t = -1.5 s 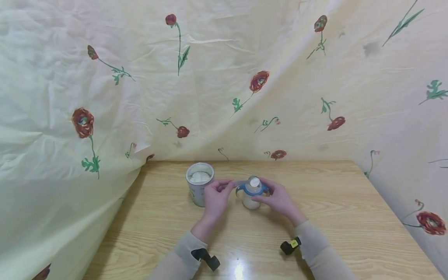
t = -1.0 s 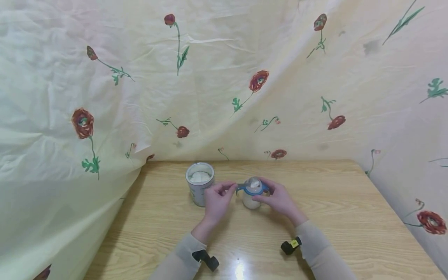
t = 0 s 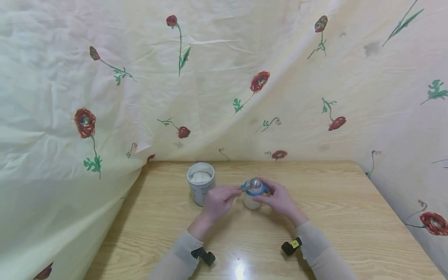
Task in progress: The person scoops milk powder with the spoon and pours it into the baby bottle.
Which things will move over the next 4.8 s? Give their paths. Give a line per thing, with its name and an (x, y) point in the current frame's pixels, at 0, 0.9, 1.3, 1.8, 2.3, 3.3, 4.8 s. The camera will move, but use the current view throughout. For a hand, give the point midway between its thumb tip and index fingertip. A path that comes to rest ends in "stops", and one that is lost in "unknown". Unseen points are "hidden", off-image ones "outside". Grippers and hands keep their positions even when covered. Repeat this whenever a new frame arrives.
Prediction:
metal measuring spoon: (247, 187) (246, 186) (246, 186) (246, 186) (246, 186) (247, 184) (204, 166)
left hand: (248, 193) (247, 190) (246, 190) (246, 189) (247, 188) (245, 185) (198, 169)

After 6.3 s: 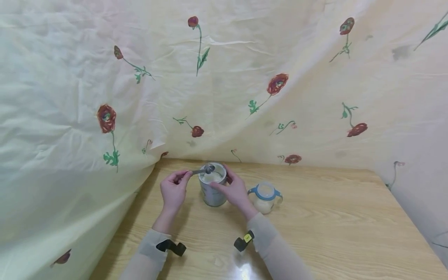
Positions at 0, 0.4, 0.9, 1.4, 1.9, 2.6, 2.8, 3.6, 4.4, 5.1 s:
left hand: (197, 172) (204, 174) (208, 174) (207, 174) (214, 173) (211, 170) (208, 169) (195, 170) stops

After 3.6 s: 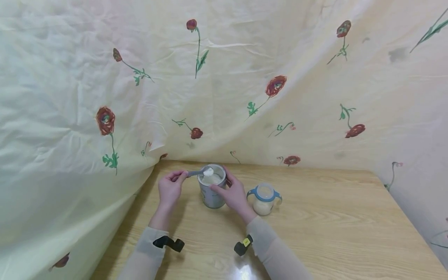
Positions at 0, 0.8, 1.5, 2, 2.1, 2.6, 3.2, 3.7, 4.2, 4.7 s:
right hand: (224, 175) (225, 175) (225, 176) (225, 176) (225, 176) (224, 175) (224, 175) (226, 175) (235, 175) (266, 175)

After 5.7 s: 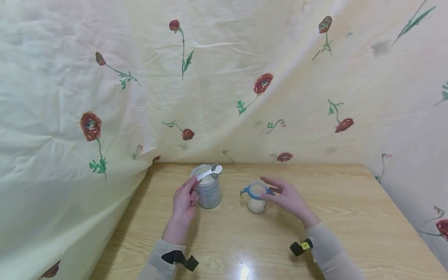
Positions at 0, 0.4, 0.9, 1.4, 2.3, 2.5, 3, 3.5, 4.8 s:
metal measuring spoon: (208, 173) (217, 174) (236, 177) (245, 180) (249, 186) stops
left hand: (203, 178) (212, 179) (230, 181) (239, 182) (244, 184) (245, 184) (247, 186) (248, 188) (249, 191)

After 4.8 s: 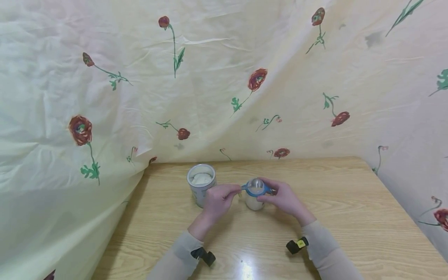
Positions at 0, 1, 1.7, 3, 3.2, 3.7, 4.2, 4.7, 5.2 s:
metal measuring spoon: (249, 187) (249, 187) (249, 186) (246, 185) (243, 183) (237, 176) (218, 172) (198, 173) (189, 175)
left hand: (247, 190) (246, 193) (245, 193) (244, 185) (242, 184) (232, 177) (213, 173) (194, 175) (185, 176)
right hand: (265, 188) (265, 188) (265, 188) (265, 188) (265, 188) (267, 183) (271, 173) (256, 167) (221, 172)

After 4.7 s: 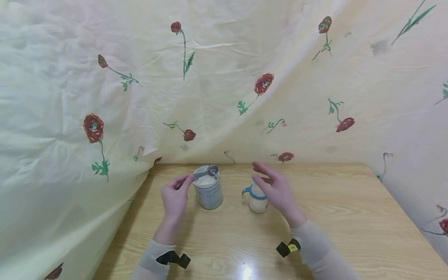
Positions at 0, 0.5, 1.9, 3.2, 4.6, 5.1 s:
metal measuring spoon: (204, 173) (194, 175) (197, 178) (201, 184) (200, 176) (200, 176)
left hand: (199, 175) (190, 176) (200, 178) (207, 180) (196, 174) (195, 176)
right hand: (261, 170) (227, 173) (215, 179) stops

